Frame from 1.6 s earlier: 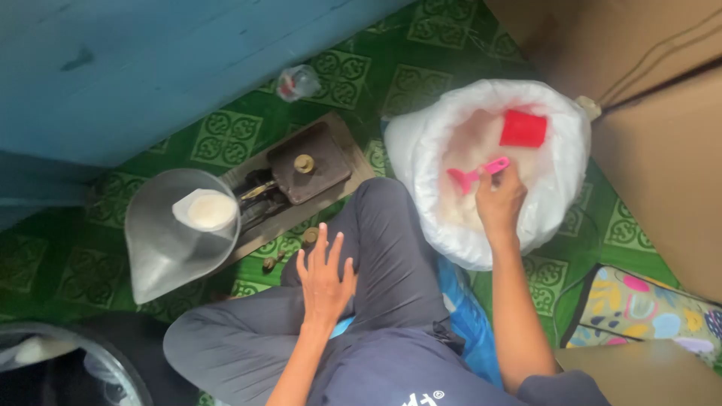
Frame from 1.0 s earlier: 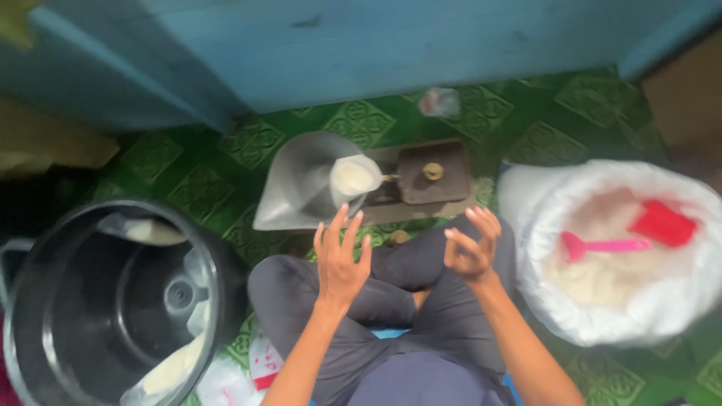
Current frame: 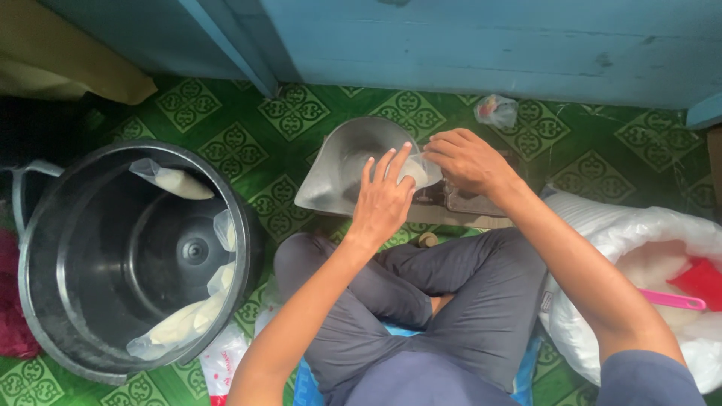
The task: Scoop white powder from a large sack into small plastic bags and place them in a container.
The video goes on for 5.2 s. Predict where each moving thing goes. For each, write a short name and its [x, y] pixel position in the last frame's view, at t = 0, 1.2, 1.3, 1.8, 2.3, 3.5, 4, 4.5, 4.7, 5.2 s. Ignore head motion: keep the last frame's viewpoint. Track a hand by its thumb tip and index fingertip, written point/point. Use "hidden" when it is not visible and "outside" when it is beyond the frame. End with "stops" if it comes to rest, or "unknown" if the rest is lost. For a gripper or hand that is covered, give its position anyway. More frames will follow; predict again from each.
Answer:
small filled bag of white powder: [417, 171] [369, 181] [360, 189] [300, 287] [146, 356] [205, 189] [198, 199] stops
left hand: [410, 190]/[405, 189] [340, 198]/[328, 196] [339, 215]/[314, 203] [277, 292]/[279, 281] [56, 389]/[77, 392] [188, 189]/[189, 189] [166, 183]/[169, 188] [103, 343]/[106, 336] [229, 362]/[218, 358] [292, 333]/[242, 326]
right hand: [440, 159]/[429, 157] [400, 163]/[383, 167] [397, 171]/[371, 177] [306, 272]/[275, 300] [258, 309]/[238, 297] [427, 289]/[425, 283] [403, 298]/[403, 291] [387, 311]/[387, 302] [371, 313]/[372, 304] [368, 331]/[363, 324]

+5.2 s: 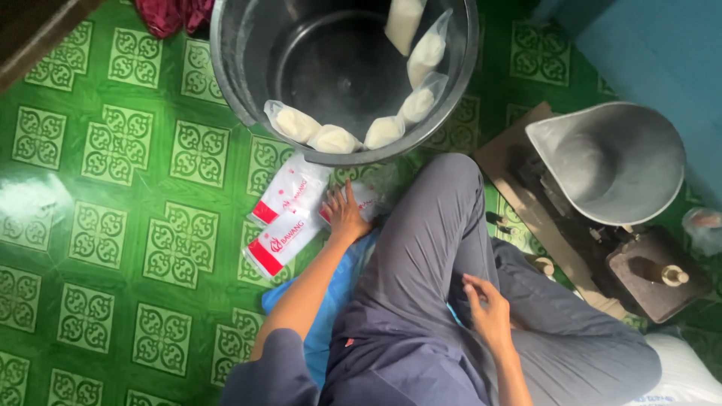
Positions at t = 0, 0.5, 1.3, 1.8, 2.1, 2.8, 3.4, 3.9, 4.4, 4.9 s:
red and white pack of plastic bags: [354, 204] [369, 222] [409, 255] [418, 243] [420, 244] [430, 247] [441, 247] [400, 226] [360, 204] [369, 208]
small clear plastic bag: hidden hidden hidden hidden [502, 237] [526, 251] [559, 276] [586, 298] [494, 333] [480, 315]
small clear plastic bag: hidden hidden hidden hidden hidden hidden hidden [536, 239] [433, 254] [439, 237]
left hand: [373, 223]/[345, 179] [368, 234]/[342, 200] [422, 268]/[387, 221] [426, 263]/[394, 203] [439, 260]/[400, 203] [442, 271]/[412, 204] [452, 273]/[430, 206] [402, 251]/[385, 190] [357, 223]/[348, 186] [379, 201]/[387, 196]
right hand: [469, 286]/[464, 277] [471, 295]/[466, 284] [439, 252]/[438, 252] [458, 237]/[454, 230] [544, 228]/[531, 232] [502, 249]/[492, 235] [502, 264]/[483, 250] [632, 244]/[614, 245] [502, 267]/[504, 257] [498, 244]/[498, 240]

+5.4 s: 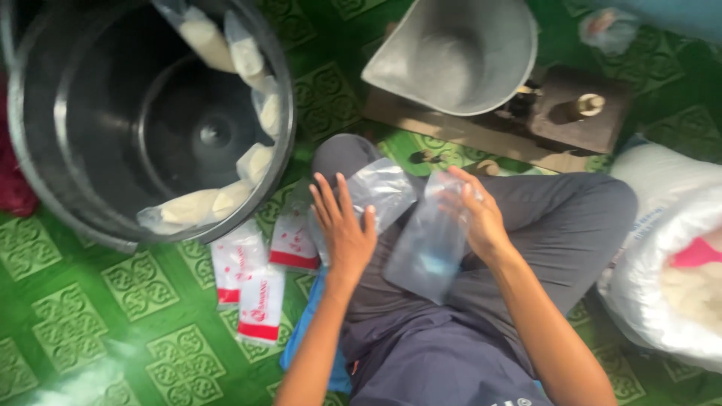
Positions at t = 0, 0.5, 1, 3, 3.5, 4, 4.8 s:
small clear plastic bag: [429, 239] [501, 237] [518, 266] hidden outside outside [512, 220]
small clear plastic bag: [372, 197] [354, 194] stops
left hand: [371, 210]/[339, 177] [455, 243]/[426, 189] [504, 252]/[503, 244] unknown
right hand: [463, 184]/[453, 168] [576, 192]/[520, 168] [610, 229]/[554, 181] unknown

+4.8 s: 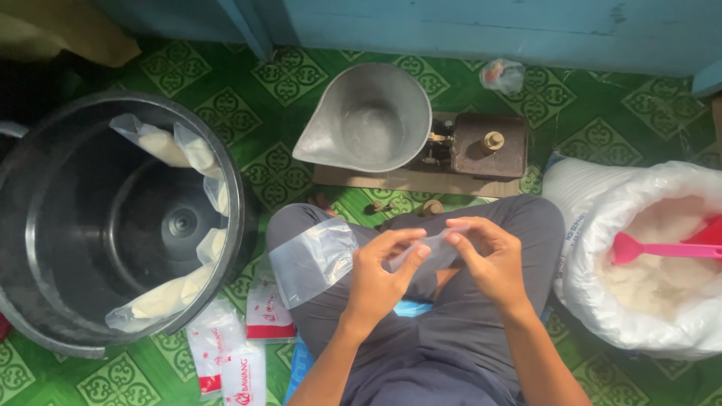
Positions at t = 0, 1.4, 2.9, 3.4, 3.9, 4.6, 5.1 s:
pink plastic scoop: [666, 249] [666, 249] [649, 247] [694, 263] outside outside outside
small clear plastic bag: [426, 253] [548, 232] [594, 243] [620, 225] [630, 221] stops
left hand: [428, 247]/[426, 237] [545, 248]/[564, 249] [597, 265]/[619, 241] [657, 265]/[676, 237] [682, 259]/[699, 230] [689, 268]/[704, 240] [687, 267]/[704, 238]
right hand: [448, 235]/[448, 222] [578, 254]/[581, 254] [647, 279]/[638, 264] [702, 286]/[695, 280] outside outside outside

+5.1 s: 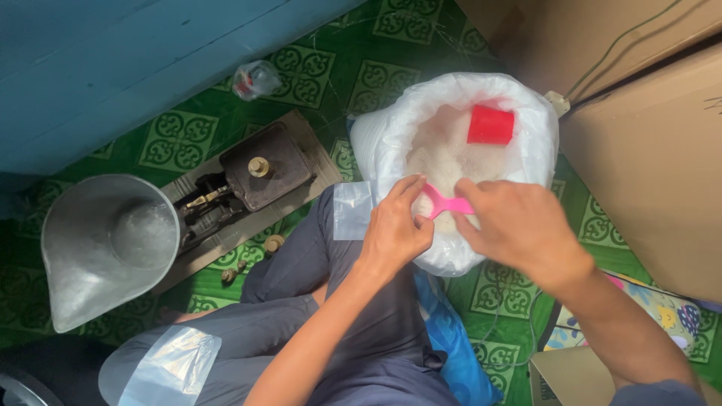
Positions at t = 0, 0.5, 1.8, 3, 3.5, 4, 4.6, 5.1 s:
pink plastic scoop: [449, 204] [449, 209] [448, 187] [470, 214] [428, 208] [450, 205] [442, 218] [441, 208]
small clear plastic bag: [363, 210] [359, 210] [380, 205] [368, 207] [367, 209] [366, 207] [373, 209] [328, 236]
left hand: [418, 222]/[424, 181] [403, 224]/[410, 183] [410, 226]/[412, 185] [414, 227]/[419, 185] [413, 229]/[415, 185] [403, 227]/[404, 183] [379, 231]/[378, 184] [324, 268]/[322, 206]
right hand: [462, 217]/[471, 204] [464, 222]/[480, 207] [459, 205]/[459, 192] [499, 222]/[508, 209] [449, 215]/[455, 210] [471, 211]/[486, 201] [456, 219]/[462, 221] [428, 219]/[441, 209]

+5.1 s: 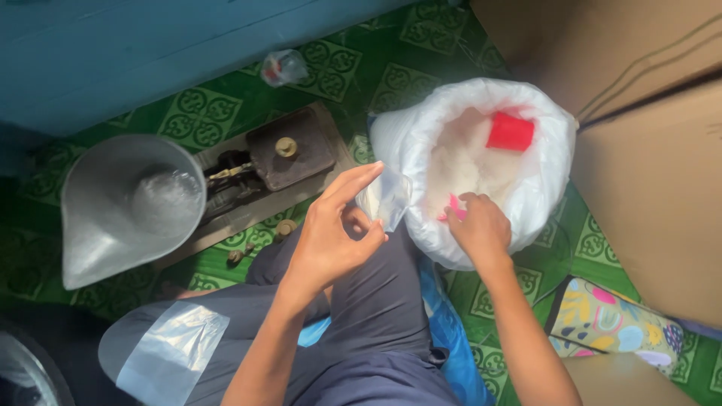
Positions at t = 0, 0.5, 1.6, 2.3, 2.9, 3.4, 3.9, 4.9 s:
pink plastic scoop: [455, 208] [473, 219] stops
small clear plastic bag: [384, 198] [272, 269] outside [124, 215] [136, 219] [144, 217] [131, 219] [141, 213]
left hand: [376, 230]/[382, 170] [275, 302]/[267, 237] outside [109, 233]/[106, 196] [137, 235]/[109, 202] [137, 242]/[116, 213] [135, 240]/[114, 219] [336, 295]/[329, 270]
right hand: [451, 211]/[462, 203] [340, 221]/[351, 201] [2, 258]/[18, 256] [149, 201]/[147, 194] [155, 214]/[159, 193] [166, 187]/[158, 185] [154, 200]/[143, 181] [308, 209]/[309, 171]

